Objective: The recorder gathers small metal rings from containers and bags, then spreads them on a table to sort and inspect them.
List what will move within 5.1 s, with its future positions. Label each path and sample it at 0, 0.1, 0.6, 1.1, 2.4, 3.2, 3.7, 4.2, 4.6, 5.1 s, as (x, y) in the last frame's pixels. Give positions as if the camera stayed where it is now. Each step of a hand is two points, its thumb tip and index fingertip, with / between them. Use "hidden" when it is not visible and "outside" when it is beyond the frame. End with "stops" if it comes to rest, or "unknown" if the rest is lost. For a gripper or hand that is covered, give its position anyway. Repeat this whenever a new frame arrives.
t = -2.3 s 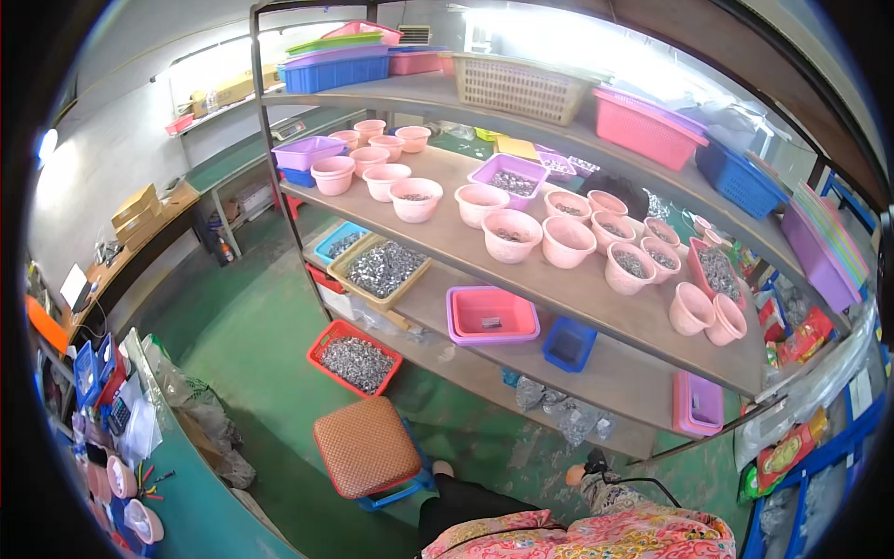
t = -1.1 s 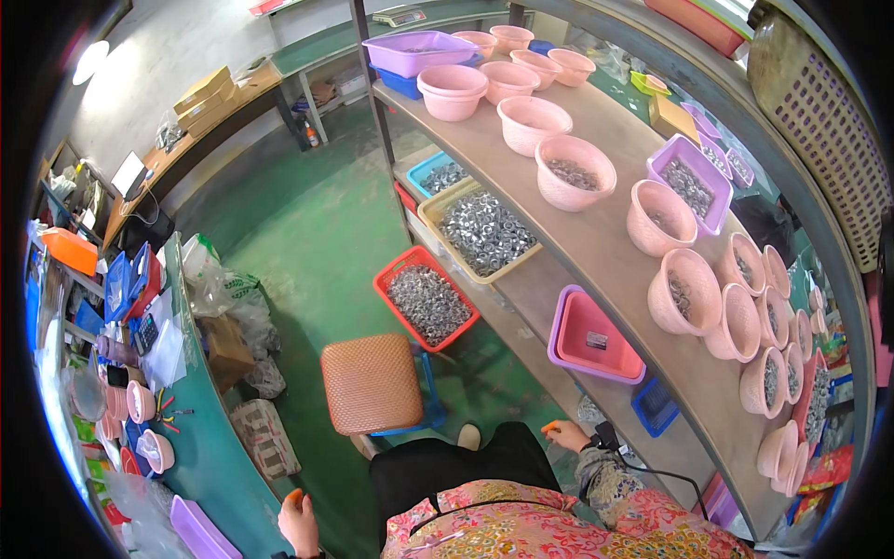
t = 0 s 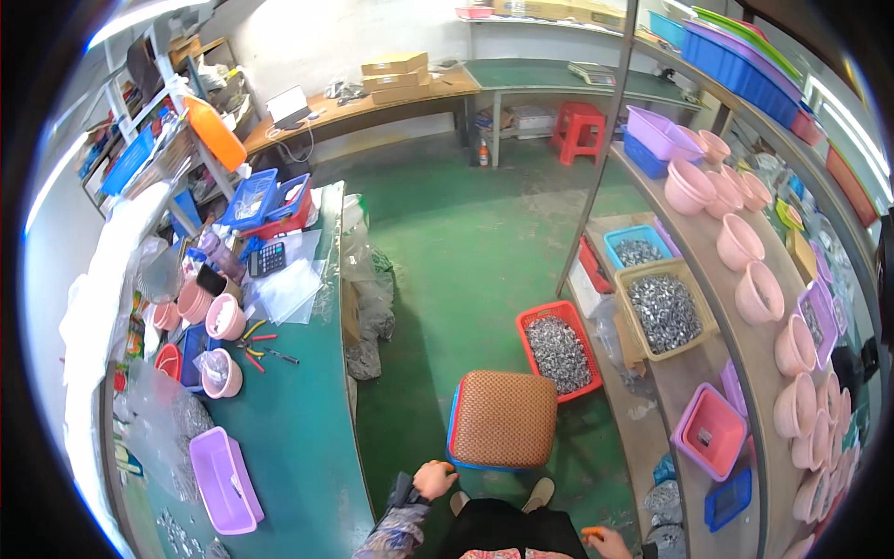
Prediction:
blue plastic stool with woven brown cushion: (503, 421) (503, 421) (495, 419) (461, 439) (429, 455) stops
pink bowl of small metal rings: (810, 496) (810, 496) (810, 496) (810, 496) (810, 496) (810, 496) (810, 496) (790, 502) (793, 505) (796, 507)
left hand: (458, 474)/(452, 467) (486, 459)/(477, 453) (554, 428)/(547, 400) (463, 447)/(454, 416) outside outside (720, 542)/(720, 531) (710, 545)/(710, 533) (718, 542)/(718, 531) (716, 538)/(715, 526)
right hand: (590, 534)/(585, 528) (602, 553)/(598, 548) outside outside outside outside (805, 518)/(808, 513) (798, 506)/(805, 501) (798, 522)/(805, 519) (803, 510)/(798, 511)

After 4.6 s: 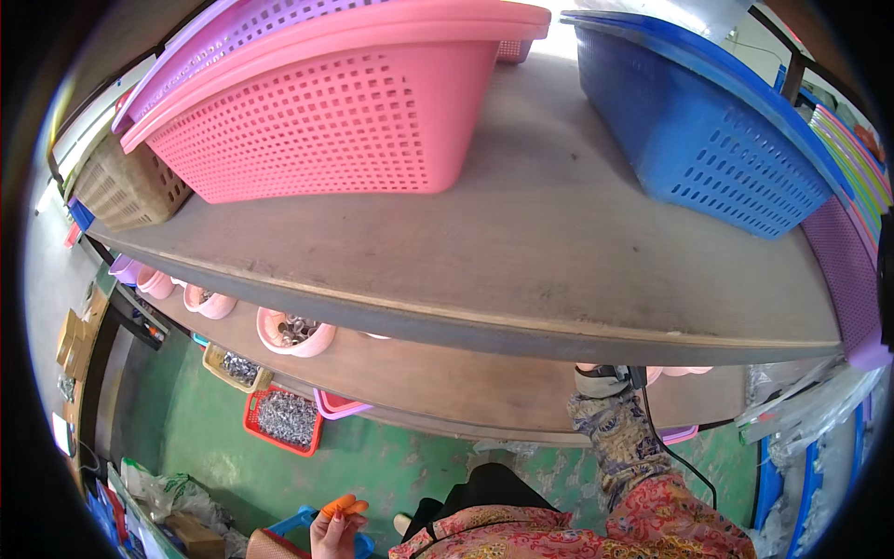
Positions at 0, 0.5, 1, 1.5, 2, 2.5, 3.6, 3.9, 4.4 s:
pink bowl of small metal rings: (495, 345) (493, 350) (458, 377) (387, 475) (320, 510) (298, 522) (330, 525) (318, 533) outside
left hand: (339, 516)/(346, 499) (330, 515)/(338, 498) (359, 506)/(369, 490) (365, 502)/(372, 465) (311, 537)/(318, 503) (291, 546)/(303, 514) (317, 540)/(327, 514) (310, 541)/(326, 521) outside/(284, 558)
right hand: (567, 321)/(573, 308) (524, 330)/(518, 338) (502, 390)/(508, 384) (434, 471)/(444, 458) (361, 505)/(364, 487) (336, 519)/(341, 502) (341, 528)/(330, 521) (330, 533)/(321, 525) (284, 538)/(268, 522)

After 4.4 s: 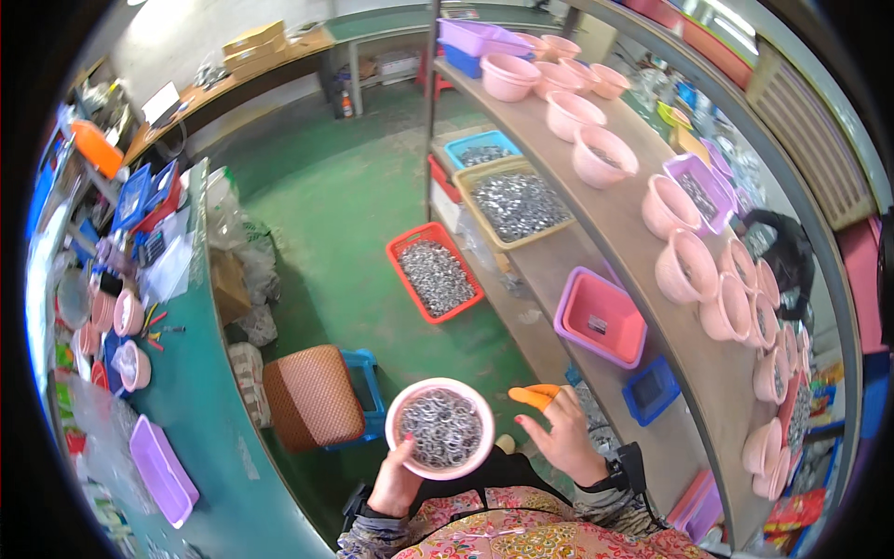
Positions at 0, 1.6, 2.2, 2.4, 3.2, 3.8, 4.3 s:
pink bowl of small metal rings: (440, 428) outside outside stops
purple plastic basket with label: (163, 470) (163, 470) (163, 470) (163, 470) (199, 551) (202, 493) (202, 493)
left hand: (409, 438)/(423, 420) outside (234, 536)/(238, 528) (197, 501)/(210, 497) outside/(250, 556) (231, 556)/outside outside
right hand: (520, 419)/(522, 394) (324, 472)/(310, 464) (314, 475)/(304, 469) (324, 466)/(314, 458) (330, 453)/(321, 446) (332, 445)/(326, 441) (329, 452)/(323, 448)

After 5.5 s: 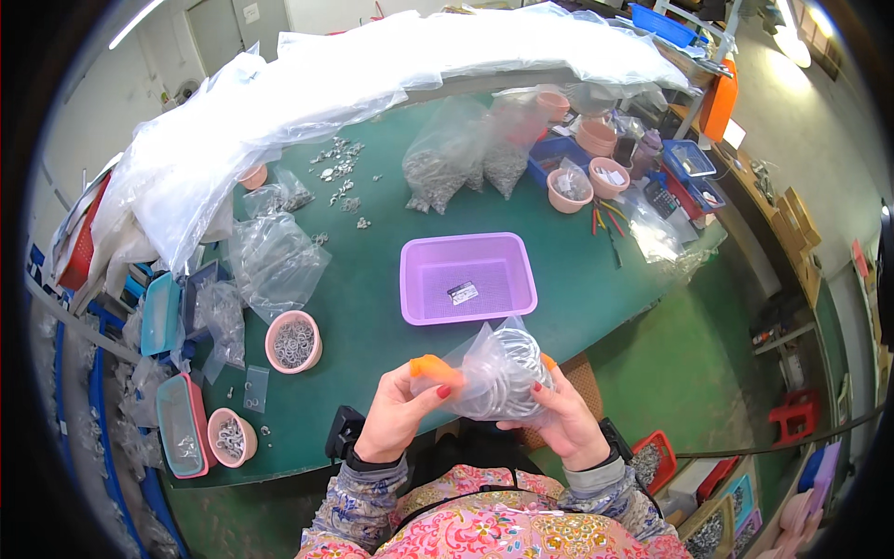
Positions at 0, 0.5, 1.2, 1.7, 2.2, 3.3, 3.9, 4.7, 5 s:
clear plastic bag of large metal rings: (496, 375) (486, 396) (472, 405) (462, 413) (460, 424) (419, 482) (302, 498) (215, 498) (184, 521)
left hand: (440, 384)/(453, 377) (445, 452)/(447, 397) (417, 445)/(419, 431) (409, 458)/(410, 446) (405, 460)/(405, 440) (373, 493)/(377, 492) (252, 511)/(250, 488) (190, 524)/(186, 510) (166, 541)/(163, 528)
right hand: (533, 384)/(521, 351) (526, 411)/(532, 350) unknown

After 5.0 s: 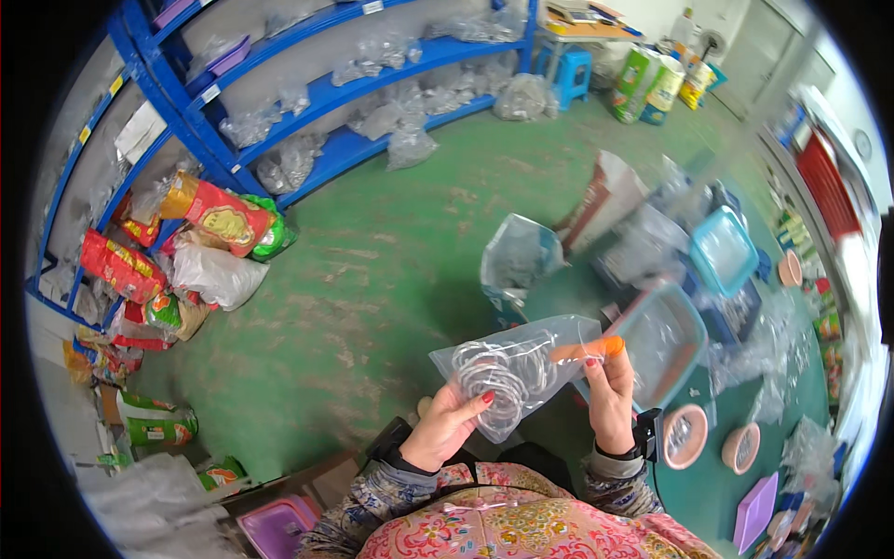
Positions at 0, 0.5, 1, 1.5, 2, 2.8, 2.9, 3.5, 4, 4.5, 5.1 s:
clear plastic bag of large metal rings: (506, 375) (364, 191) (393, 91) (530, 51) (611, 47) (709, 73) (712, 70) (723, 63) (725, 59) (713, 55) (709, 55)
left hand: (489, 400)/(492, 365) (369, 187)/(404, 189) (391, 74)/(414, 85) (535, 65)/(540, 70) (607, 53)/(616, 59) (709, 80)/(711, 83) (710, 75)/(714, 79) (722, 67)/(727, 73) (722, 62)/(727, 67) (710, 58)/(715, 62) (706, 59)/(710, 63)
right hand: (585, 359)/(578, 351) (375, 186)/(368, 163) (426, 34)/(423, 30) (530, 35)/(532, 30) (618, 42)/(614, 32) (712, 69)/(712, 65) (714, 66)/(714, 61) (726, 61)/(724, 56) (727, 57)/(725, 53) (716, 53)/(713, 50) (712, 52)/(709, 50)

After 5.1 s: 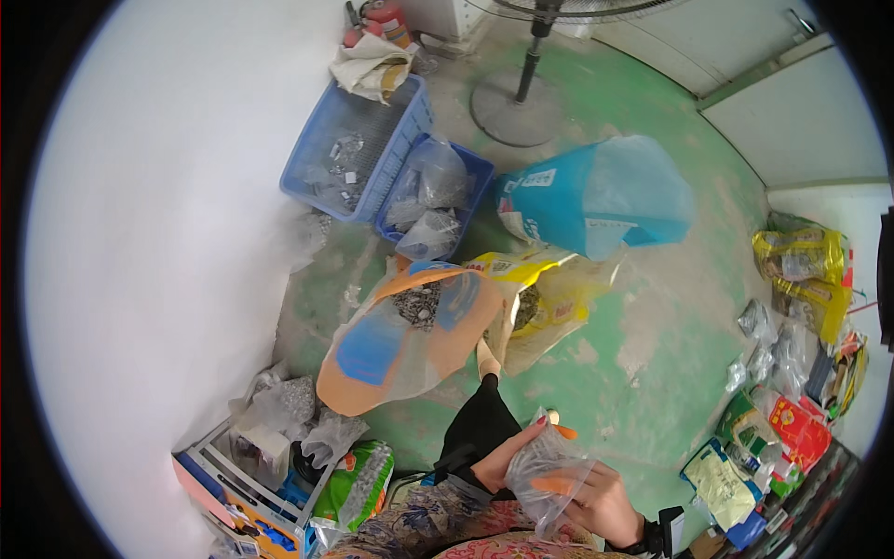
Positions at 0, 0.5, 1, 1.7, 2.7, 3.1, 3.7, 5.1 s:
clear plastic bag of large metal rings: (546, 475) (528, 447) (525, 417) (517, 443) (617, 503) (646, 533) outside outside
left hand: (541, 421)/(568, 432) (509, 399)/(542, 402) (498, 394)/(518, 380) (498, 420)/(517, 404) (583, 512)/(597, 468) (610, 541)/(627, 507) outside outside
right hand: (556, 499)/(539, 485) (547, 477)/(516, 451) (535, 468)/(534, 447) (537, 496)/(536, 478) (717, 485)/(708, 460) (740, 512)/(732, 493) outside outside

